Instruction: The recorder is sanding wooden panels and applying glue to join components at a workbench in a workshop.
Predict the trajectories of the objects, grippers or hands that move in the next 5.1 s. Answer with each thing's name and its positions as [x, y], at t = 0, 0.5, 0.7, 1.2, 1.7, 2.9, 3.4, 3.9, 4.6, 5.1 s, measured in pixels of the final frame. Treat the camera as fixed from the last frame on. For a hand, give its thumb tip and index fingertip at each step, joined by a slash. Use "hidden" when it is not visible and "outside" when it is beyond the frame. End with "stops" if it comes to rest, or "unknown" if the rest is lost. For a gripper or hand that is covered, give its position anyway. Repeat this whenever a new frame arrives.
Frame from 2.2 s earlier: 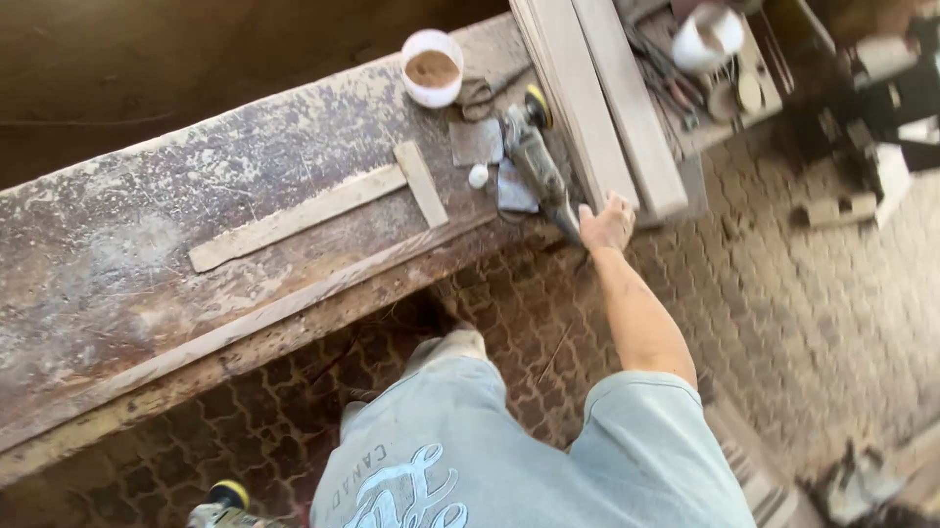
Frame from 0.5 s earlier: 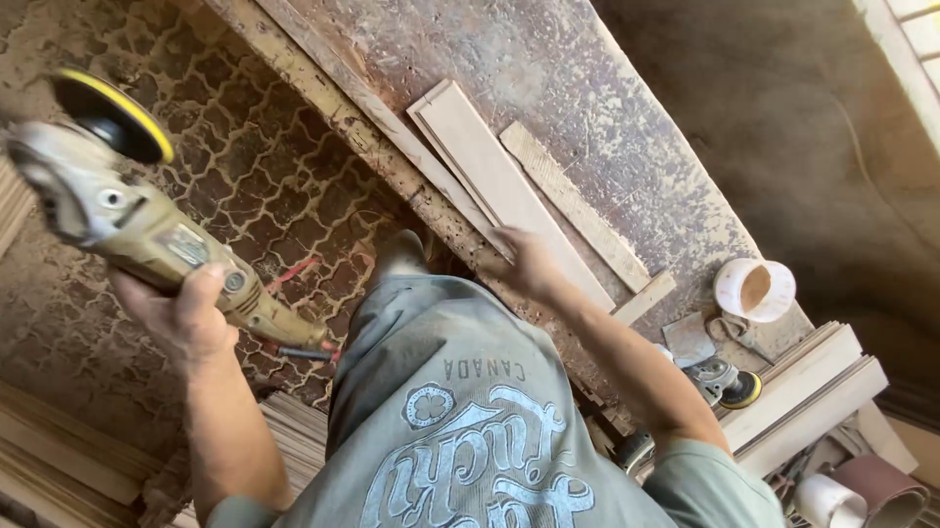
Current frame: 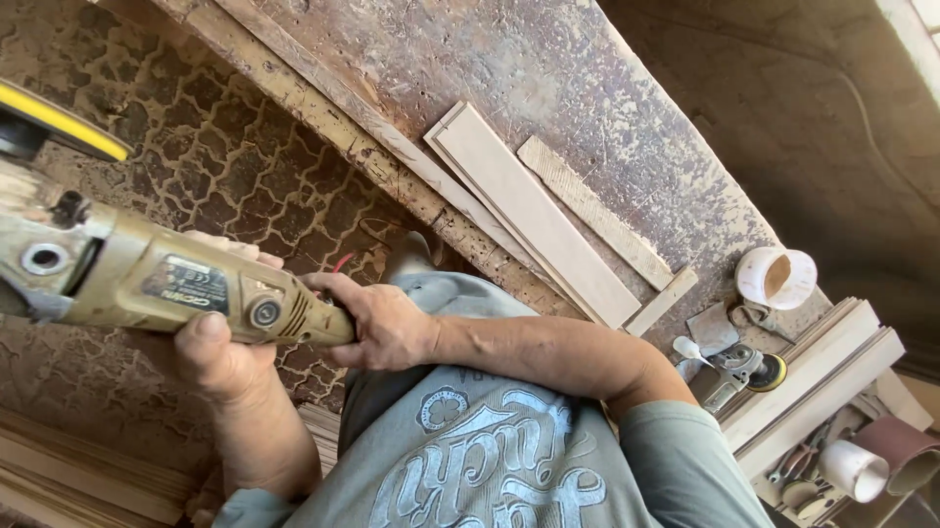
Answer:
olive-green disc sander with red cord: [139, 271] [190, 204] [296, 133] [320, 29] [288, 157] stops
pair of pale grooved wooden panels: [532, 217] [532, 217] [532, 217] [540, 225] [487, 254] [527, 235] [533, 203] stops
small white glue bottle: [686, 348] [686, 348] [686, 348] [686, 348] [686, 348] [686, 348] [686, 348] [603, 319] [531, 314] [425, 199]
left hand: [214, 314]/[155, 247] [188, 251]/[236, 141] [283, 145]/[337, 88] [328, 77]/[301, 36] [391, 121]/[369, 94] [429, 187]/[431, 170] [507, 230]/[504, 229] [642, 347]/[645, 329] [574, 326]/[558, 326] [465, 199]/[448, 197]
right hand: [335, 355]/[306, 273] [364, 341]/[347, 304] [405, 283]/[391, 221] [557, 278]/[593, 239] [535, 284]/[548, 277] [545, 326]/[554, 315] [656, 368]/[681, 369] [645, 348]/[653, 326] [780, 256]/[779, 257] [550, 223]/[550, 223]

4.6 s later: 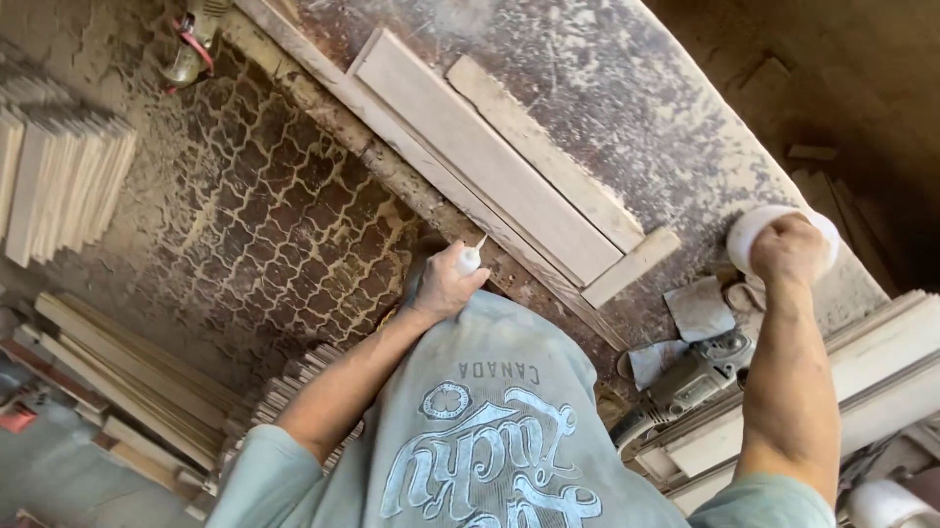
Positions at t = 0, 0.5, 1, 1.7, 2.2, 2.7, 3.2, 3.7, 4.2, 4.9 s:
small white glue bottle: [468, 260] [318, 90] [327, 61] outside outside outside [305, 28] [340, 69] [373, 94] [363, 80]
left hand: [483, 269]/[467, 267] [354, 104]/[344, 104] [351, 67]/[344, 77] outside/[347, 12] [322, 5]/outside [302, 6]/[311, 11] [326, 41]/[315, 48] [354, 71]/[346, 84] [383, 98]/[376, 106] [372, 88]/[363, 98]
right hand: [773, 225]/[773, 227] [469, 149]/[470, 149] [421, 94]/[423, 97] [376, 143]/[406, 87] [369, 129]/[380, 67] [371, 154]/[386, 98] [353, 140]/[361, 90] [432, 147]/[447, 88] [468, 153]/[482, 96] [469, 154]/[484, 98]

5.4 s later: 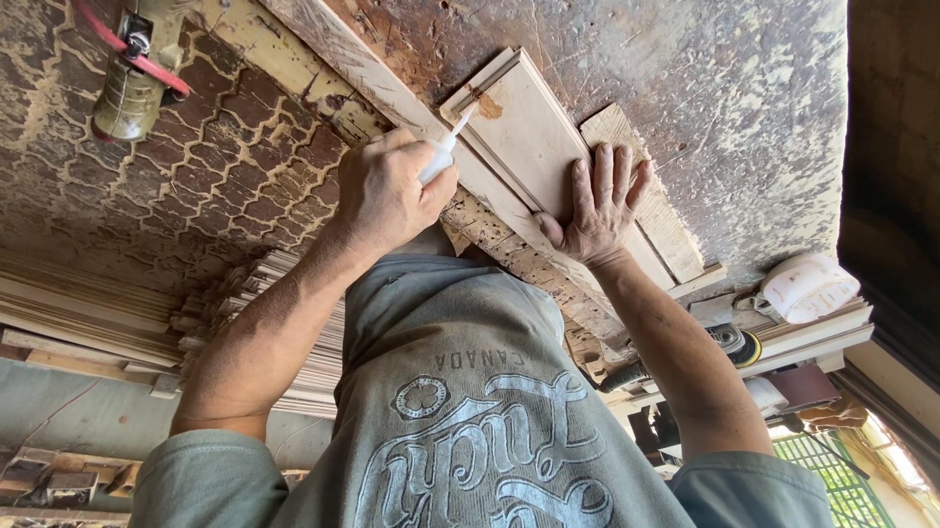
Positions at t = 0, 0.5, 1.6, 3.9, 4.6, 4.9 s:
small white glue bottle: [436, 163] [447, 168] [444, 247] hidden hidden hidden
grey square of sandpaper: [711, 309] [711, 309] [711, 309] [642, 332] [512, 249] [444, 169]
left hand: [443, 167]/[430, 173] [452, 173]/[442, 181] [474, 271]/[481, 243] unknown
right hand: [532, 215]/[576, 156] [531, 215]/[572, 154] [581, 269]/[630, 251] [649, 343]/[626, 353] [511, 286]/[513, 260] [442, 199]/[443, 155]

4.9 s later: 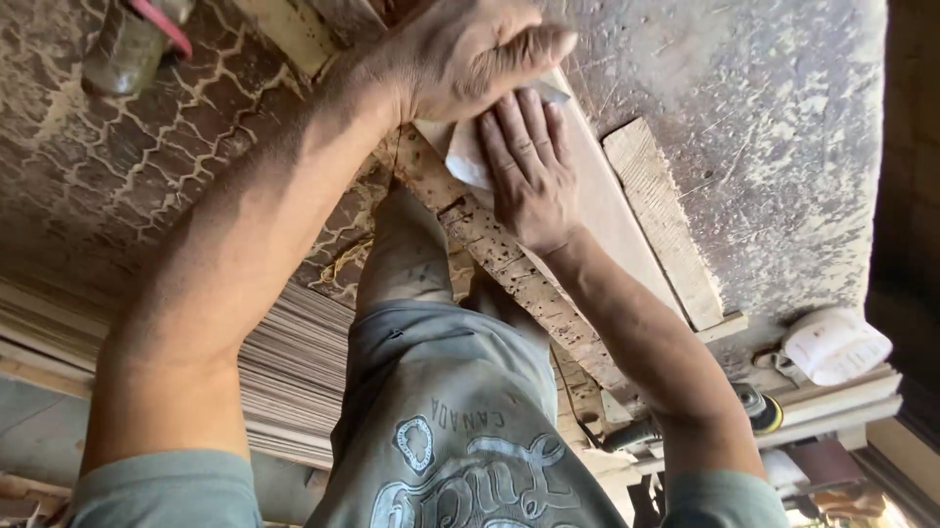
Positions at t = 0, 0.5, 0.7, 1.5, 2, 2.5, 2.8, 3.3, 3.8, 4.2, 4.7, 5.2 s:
grey square of sandpaper: [485, 144] [491, 109] [447, 199] [506, 70] [504, 102] [479, 119] [466, 108] [522, 165] [539, 145] [534, 73] [530, 98] [498, 118]
left hand: [550, 49]/[493, 71] [454, 94]/[426, 92] [438, 216]/[428, 198] [507, 76]/[471, 92] [501, 85]/[478, 108] [469, 107]/[459, 122] [459, 108]/[449, 116] [546, 101]/[500, 118] [550, 77]/[523, 106] [573, 44]/[534, 54] [542, 73]/[514, 88] [495, 127]/[489, 126]
right hand: [485, 166]/[488, 121] [503, 157]/[489, 114] [459, 218]/[457, 234] [611, 176]/[649, 131] [600, 183]/[636, 133] [601, 186]/[633, 137] [596, 176]/[628, 126] [607, 183]/[642, 133] [622, 180]/[657, 132] stops

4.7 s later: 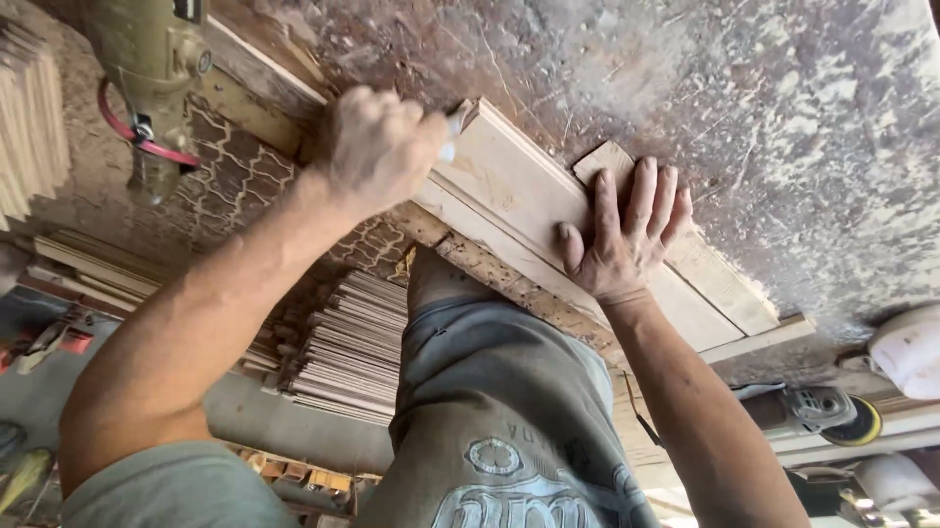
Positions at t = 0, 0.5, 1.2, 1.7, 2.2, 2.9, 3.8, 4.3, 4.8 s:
small white glue bottle: hidden hidden hidden hidden hidden [477, 204] [483, 197] [467, 188] [464, 182]
grey square of sandpaper: [448, 139] [429, 158] [457, 110] [554, 232] stops
left hand: [455, 114]/[428, 132] [425, 168]/[415, 169] [450, 100]/[426, 126] [574, 234]/[527, 234] unknown
right hand: [561, 217]/[603, 161] [565, 214]/[605, 159] [565, 213]/[612, 157] [592, 197]/[625, 143] [600, 191]/[637, 137] [595, 191]/[638, 130] [601, 189]/[643, 125] stops

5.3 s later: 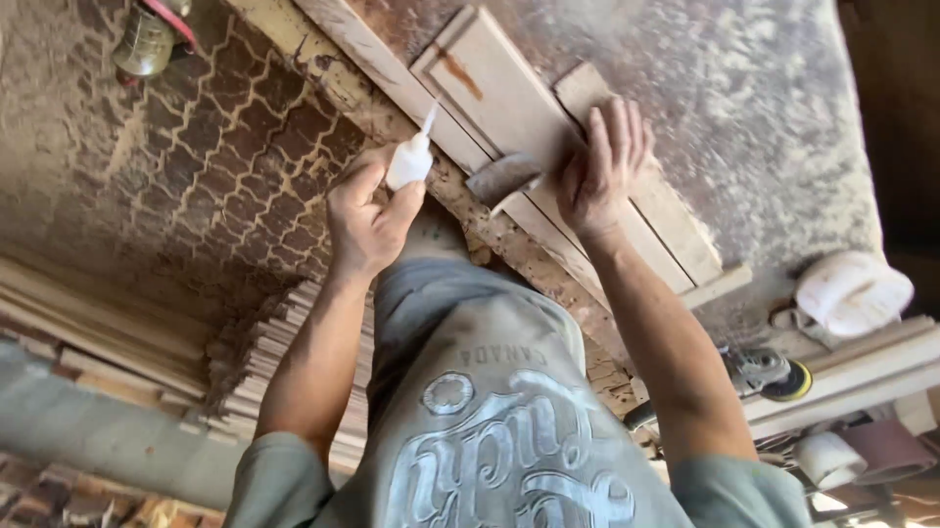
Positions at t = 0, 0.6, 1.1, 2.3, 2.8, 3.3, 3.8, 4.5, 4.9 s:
olive-green disc sander with red cord: [151, 35] [151, 35] [151, 35] [151, 35] outside [454, 84] [602, 514] outside outside
small white glue bottle: [410, 161] [466, 137] [577, 273] [762, 325] stops
grey square of sandpaper: [504, 180] [556, 312] [801, 455] [834, 329] stops
left hand: [426, 177]/[414, 173] [537, 326]/[561, 297] [657, 455]/[682, 430] [300, 100]/[268, 83] [355, 177]/[334, 150] [309, 265]/[281, 264] [323, 398]/[318, 343] [211, 508]/[196, 511] [276, 465]/[273, 401]
right hand: [571, 155]/[586, 113] [553, 315]/[559, 311] [732, 450]/[771, 460] [649, 354]/[667, 352] outside [359, 90]/[429, 82] outside outside outside

